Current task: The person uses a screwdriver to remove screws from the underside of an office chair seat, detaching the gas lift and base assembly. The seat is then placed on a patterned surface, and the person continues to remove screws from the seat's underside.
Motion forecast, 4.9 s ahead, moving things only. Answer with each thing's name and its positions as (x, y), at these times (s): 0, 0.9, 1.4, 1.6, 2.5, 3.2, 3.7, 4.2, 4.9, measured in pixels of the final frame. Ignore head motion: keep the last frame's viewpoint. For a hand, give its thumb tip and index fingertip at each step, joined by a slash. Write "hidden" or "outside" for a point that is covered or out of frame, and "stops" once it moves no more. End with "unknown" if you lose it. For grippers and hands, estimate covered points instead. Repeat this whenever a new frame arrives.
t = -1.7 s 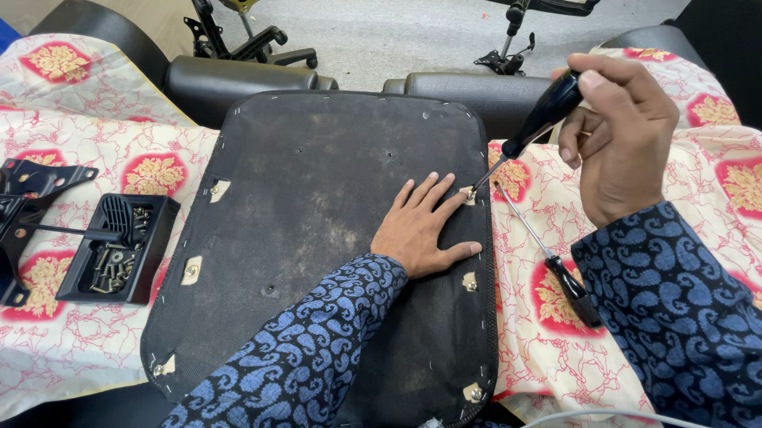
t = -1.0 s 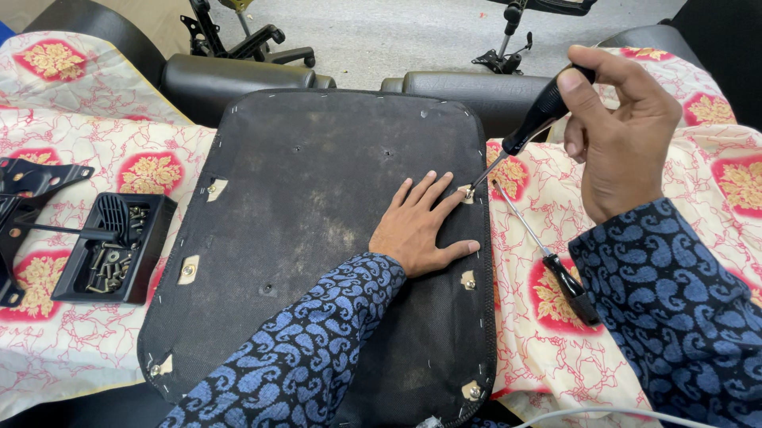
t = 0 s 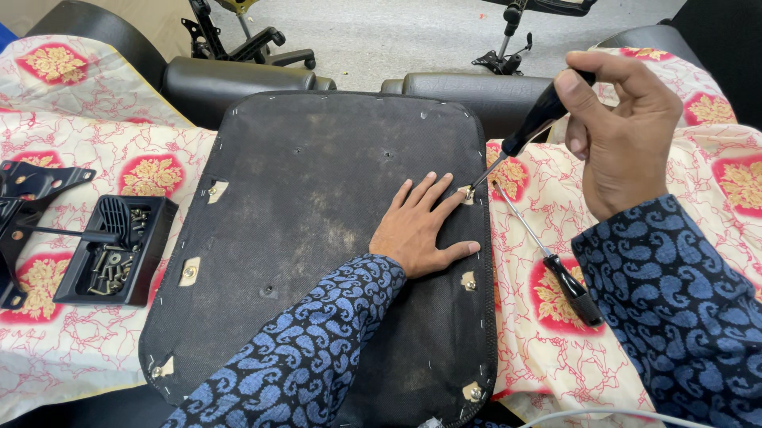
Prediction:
large black-handled screwdriver: (526, 131) (528, 132) (531, 132) (535, 134) (418, 208) (410, 200) stops
left hand: (478, 248)/(463, 189) (477, 248)/(463, 188) (478, 249)/(463, 189) (478, 248)/(460, 188) (420, 187)/(385, 158) (458, 204)/(456, 183) (461, 214)/(462, 183) stops
right hand: (566, 77)/(572, 67) (581, 70)/(580, 61) (581, 77)/(584, 60) (604, 90)/(589, 61) (454, 243)/(452, 237) (459, 190)/(468, 184) (468, 191)/(474, 182) (466, 193)/(466, 183) (465, 193)/(467, 181)

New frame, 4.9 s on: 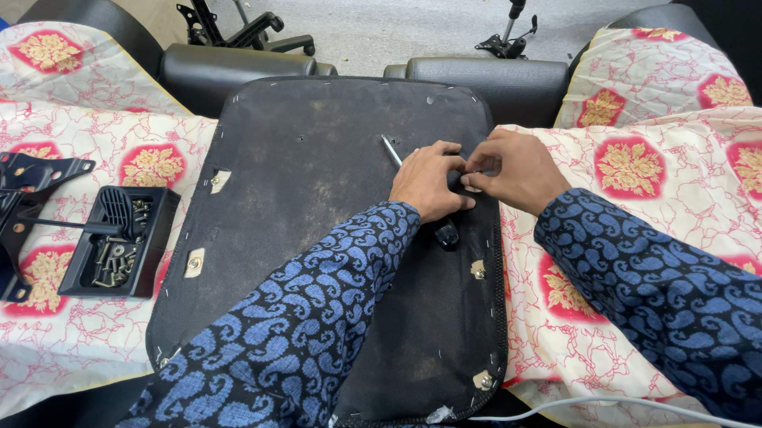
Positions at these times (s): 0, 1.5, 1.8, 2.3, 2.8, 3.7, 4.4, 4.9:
large black-handled screwdriver: (417, 190) (417, 190) (417, 190) (417, 190) (417, 190) (426, 189) (564, 164) (556, 219)
small metal screw: (469, 177) (475, 181) (472, 176) (495, 129) (569, 238) hidden hidden hidden
left hand: (471, 205)/(467, 172) (470, 207)/(463, 165) (468, 208)/(466, 174) (470, 207)/(467, 175) (469, 208)/(468, 175) (383, 170)/(406, 155) (480, 237)/(481, 221) (487, 297)/(483, 276)
right hand: (473, 184)/(474, 171) (475, 184)/(466, 172) (478, 179)/(475, 170) (508, 128)/(507, 118) (578, 243)/(582, 233) (453, 231)/(467, 208) (616, 128)/(635, 95) (598, 195)/(620, 146)

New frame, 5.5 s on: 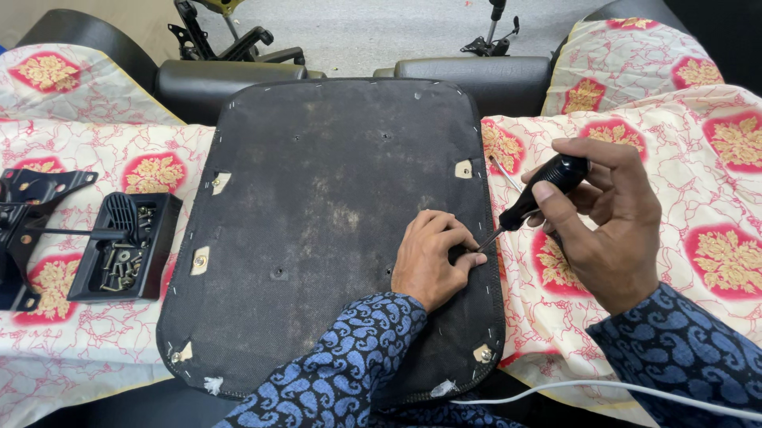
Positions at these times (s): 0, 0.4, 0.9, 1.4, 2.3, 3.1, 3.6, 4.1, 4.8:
large black-handled screwdriver: (524, 207) (511, 205) (502, 203) (504, 214) (512, 209) stops
right hand: (538, 188)/(562, 143) (529, 192)/(547, 151) (522, 164)/(537, 135) (529, 180)/(527, 156) (556, 177)/(550, 143) (552, 165)/(554, 136) (562, 154)/(559, 134) (558, 152)/(560, 128) (569, 163)/(546, 135)

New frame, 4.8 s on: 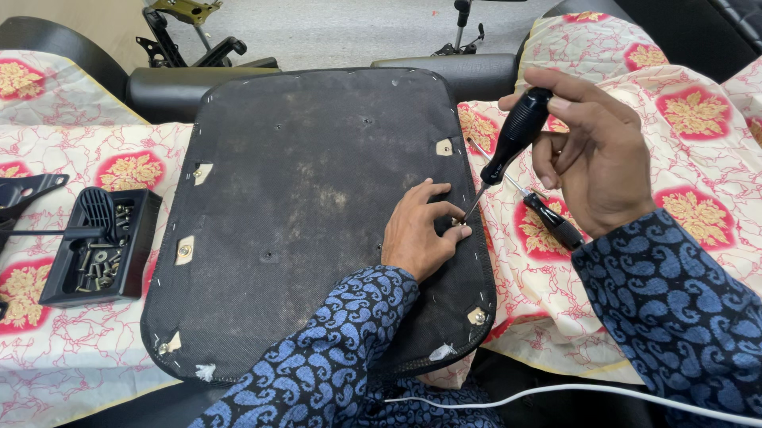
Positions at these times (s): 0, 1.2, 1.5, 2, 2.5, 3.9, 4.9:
right hand: (553, 104)/(529, 83) (548, 92)/(551, 88) (563, 107)/(545, 95) (560, 109)/(546, 95) (571, 106)/(540, 90) (552, 94)/(534, 80) (562, 82)/(558, 74)

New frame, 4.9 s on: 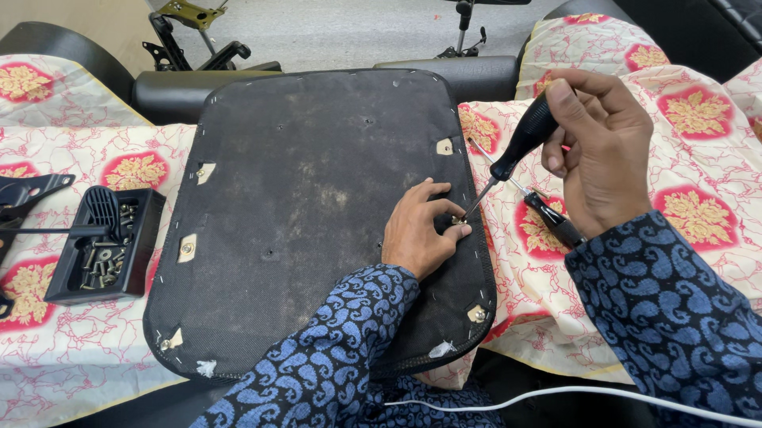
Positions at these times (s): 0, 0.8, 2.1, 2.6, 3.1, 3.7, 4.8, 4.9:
right hand: (559, 83)/(556, 75) (563, 94)/(542, 88) (539, 103)/(539, 83) (542, 98)/(546, 82) (544, 99)/(549, 84) (546, 93)/(536, 66) (558, 108)/(542, 82) (566, 108)/(544, 93)

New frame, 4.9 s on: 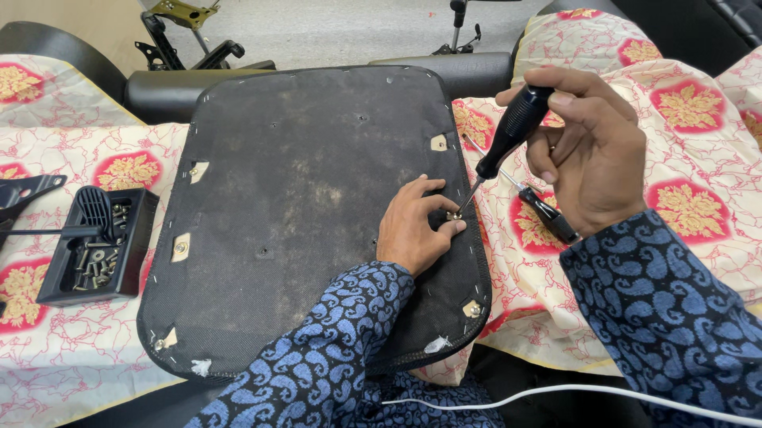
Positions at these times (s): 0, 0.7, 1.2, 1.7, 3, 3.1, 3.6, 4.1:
right hand: (561, 101)/(540, 87) (547, 80)/(547, 90) (554, 80)/(546, 79) (568, 71)/(550, 74) (567, 90)/(553, 66) (584, 97)/(557, 79) (584, 95)/(563, 82) (584, 85)/(556, 75)

